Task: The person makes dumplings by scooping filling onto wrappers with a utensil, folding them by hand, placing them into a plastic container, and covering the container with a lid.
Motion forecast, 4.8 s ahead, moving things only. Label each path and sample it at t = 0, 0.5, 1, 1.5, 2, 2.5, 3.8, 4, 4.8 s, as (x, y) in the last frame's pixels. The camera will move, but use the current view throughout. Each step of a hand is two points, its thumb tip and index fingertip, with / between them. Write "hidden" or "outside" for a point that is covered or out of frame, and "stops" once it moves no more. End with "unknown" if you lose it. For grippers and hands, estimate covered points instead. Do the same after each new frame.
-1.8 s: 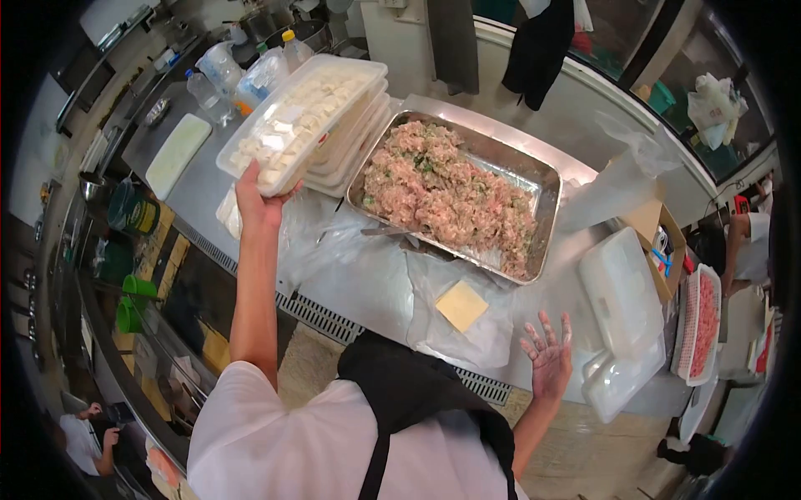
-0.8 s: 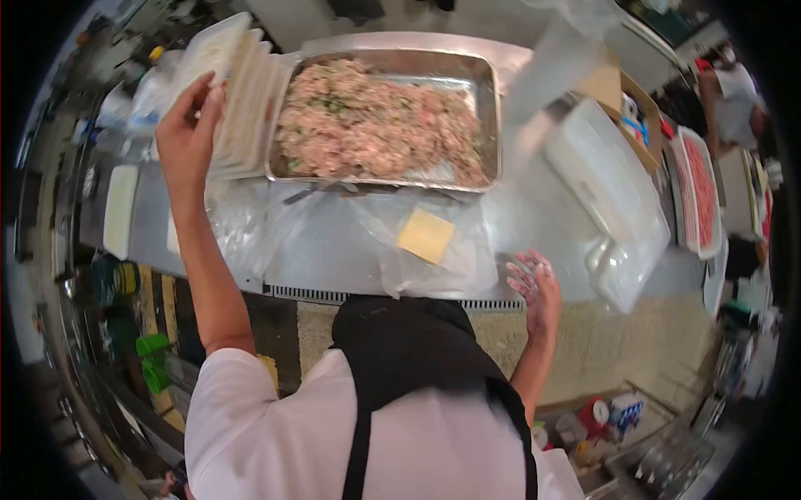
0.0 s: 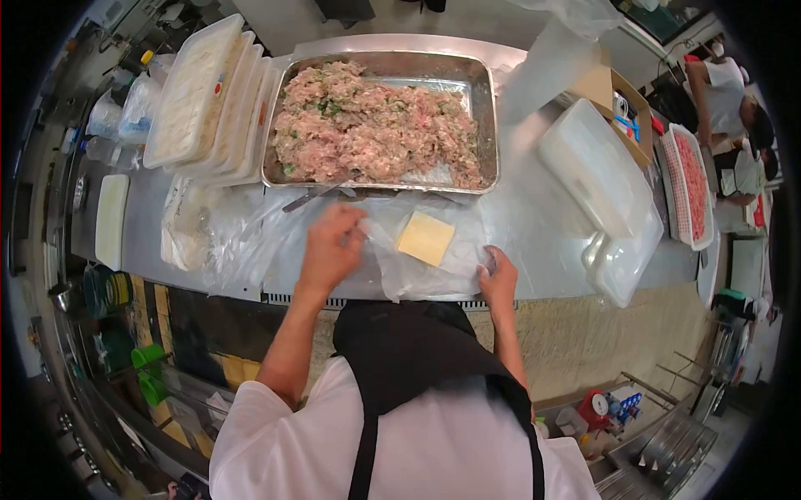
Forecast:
flat metal spatula: (309, 196) (337, 173) (334, 129) (332, 89) (331, 54) hidden hidden (336, 146) (305, 112)
left hand: (368, 234)/(364, 217) (312, 173)/(315, 170) (270, 70)/(268, 69) (354, 113)/(355, 112) (313, 62)/(314, 63) (380, 122)/(378, 121) (280, 150)/(279, 147) (326, 165)/(323, 159) (300, 116)/(299, 113)
right hand: (483, 269)/(489, 248) (499, 203)/(505, 188) (495, 179)/(496, 171) (494, 181)/(493, 168) (494, 181)/(492, 173) (494, 178)/(493, 169) (494, 180)/(489, 170) (494, 179)/(489, 169) (494, 180)/(488, 176)

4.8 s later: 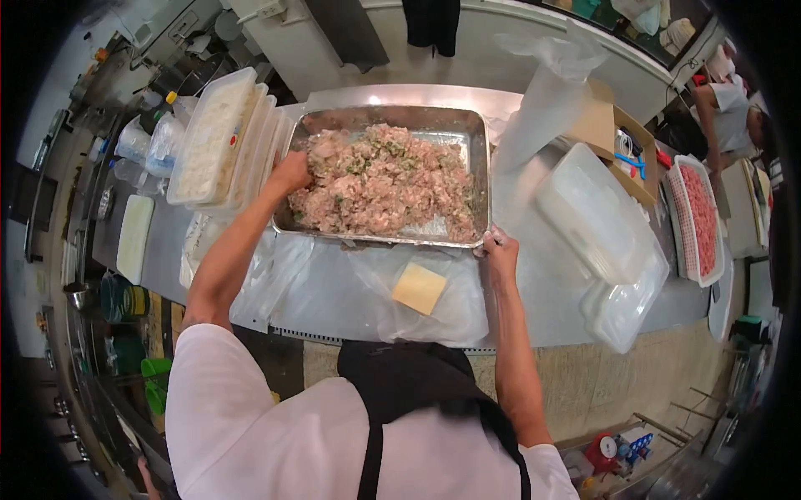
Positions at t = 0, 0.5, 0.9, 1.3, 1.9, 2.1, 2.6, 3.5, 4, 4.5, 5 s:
flat metal spatula: (311, 167) (295, 147) (338, 156) (331, 157) (321, 160) (315, 155) (300, 144) (355, 189) (376, 191) (398, 193) (409, 171)
minced meat filling: (382, 184) (376, 184) (388, 184) (395, 183) (385, 186) (386, 183) (381, 188) (397, 182) (389, 186) (409, 179) (436, 178)
left hand: (308, 169)/(307, 165) (279, 152)/(280, 147) (318, 160)/(315, 161) (371, 152)/(372, 145) (312, 172)/(311, 168) (374, 199)/(371, 200) (281, 156)/(279, 154) (348, 192)/(337, 201) (290, 204)/(276, 208) (389, 196)/(381, 201) (414, 204)/(413, 201)

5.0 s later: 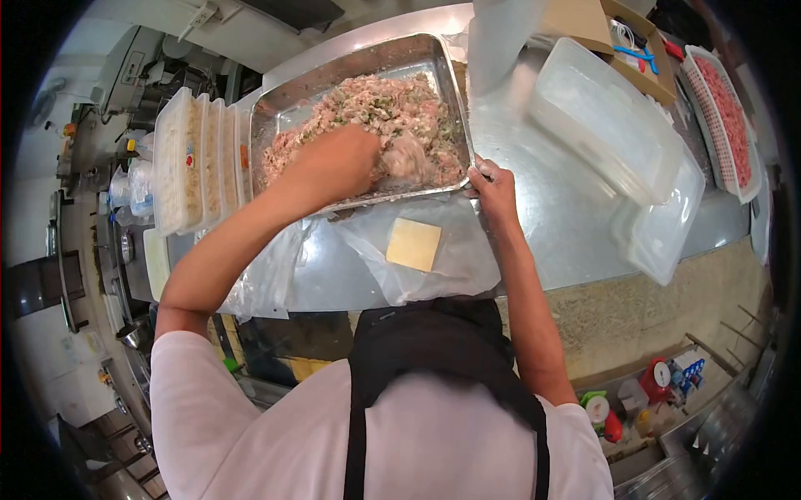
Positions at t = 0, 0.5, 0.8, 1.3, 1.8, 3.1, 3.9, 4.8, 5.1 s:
flat metal spatula: (352, 127) (351, 99) (351, 80) (343, 159) (314, 157) (278, 174) (263, 177) (260, 145) (259, 137)
minced meat filling: (373, 127) (375, 143) (356, 138) (353, 138) (359, 139) (356, 140) (353, 145) (368, 139) (366, 139)
left hand: (355, 166)/(356, 162) (391, 110)/(394, 106) (325, 92)/(337, 85) (317, 206)/(325, 186) (293, 169)/(296, 169) (262, 201)/(268, 192) (241, 197)/(244, 189) (271, 172)/(269, 167) (248, 145)/(248, 146)

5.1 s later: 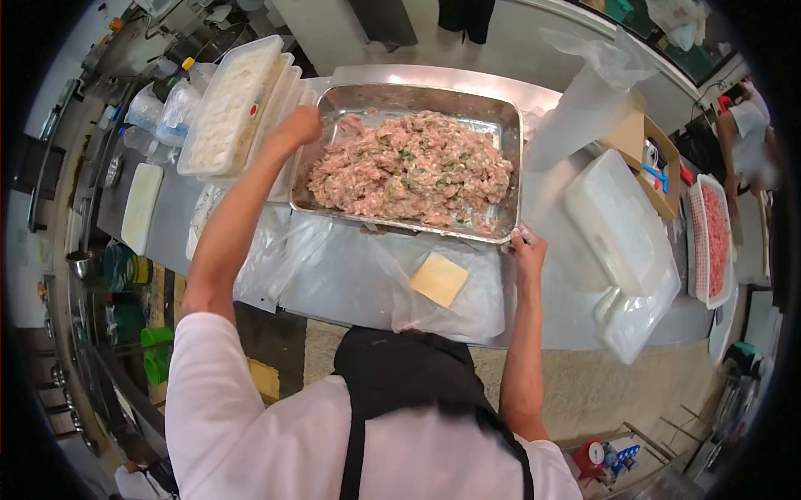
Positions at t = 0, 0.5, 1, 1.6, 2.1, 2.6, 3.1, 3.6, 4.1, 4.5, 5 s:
flat metal spatula: (329, 124) hidden hidden hidden hidden hidden (427, 183) (387, 249) (373, 254) (350, 213) (361, 214)
minced meat filling: (411, 169) (412, 170) (425, 173) (438, 179) (428, 159) (426, 163) (412, 167) stops
left hand: (316, 125)/(313, 126) (437, 106)/(437, 106) (468, 119)/(469, 118) (467, 178)/(462, 174) (471, 201)/(468, 198) (414, 191)/(419, 184) (396, 229)/(406, 204) (357, 283)/(362, 264) (341, 279)/(354, 285) (311, 244)/(322, 228) (341, 228)/(342, 214)
right hand: (513, 229)/(511, 218) (514, 230)/(510, 225) (517, 229)/(515, 220) (514, 231)/(513, 223) (513, 231)/(512, 219) (513, 229)/(510, 221) (502, 274)/(500, 263) (495, 289)/(491, 282) (470, 309)/(476, 300) (459, 320)/(467, 310) (491, 353)/(498, 348)

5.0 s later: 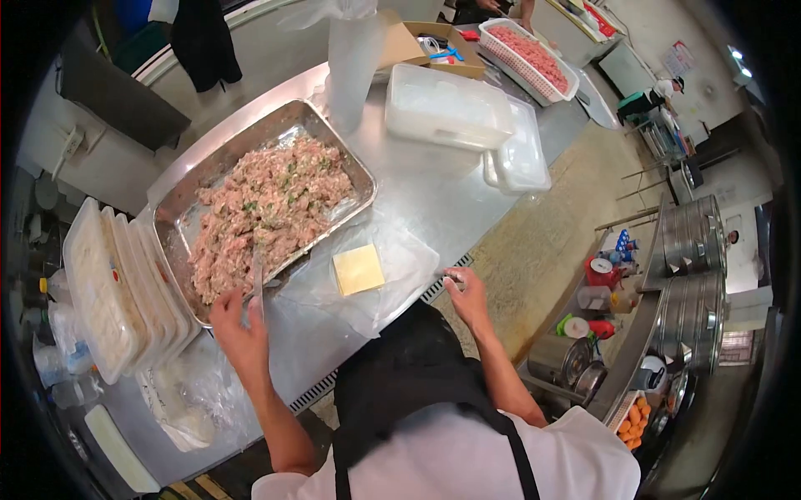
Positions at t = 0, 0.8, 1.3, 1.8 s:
left hand: (254, 301)/(244, 290) (329, 295)/(306, 300) (345, 286)/(340, 284) (379, 293)/(382, 281)
right hand: (448, 278)/(448, 270) (436, 250)/(435, 252) (368, 287)/(362, 275) (423, 308)/(405, 292)

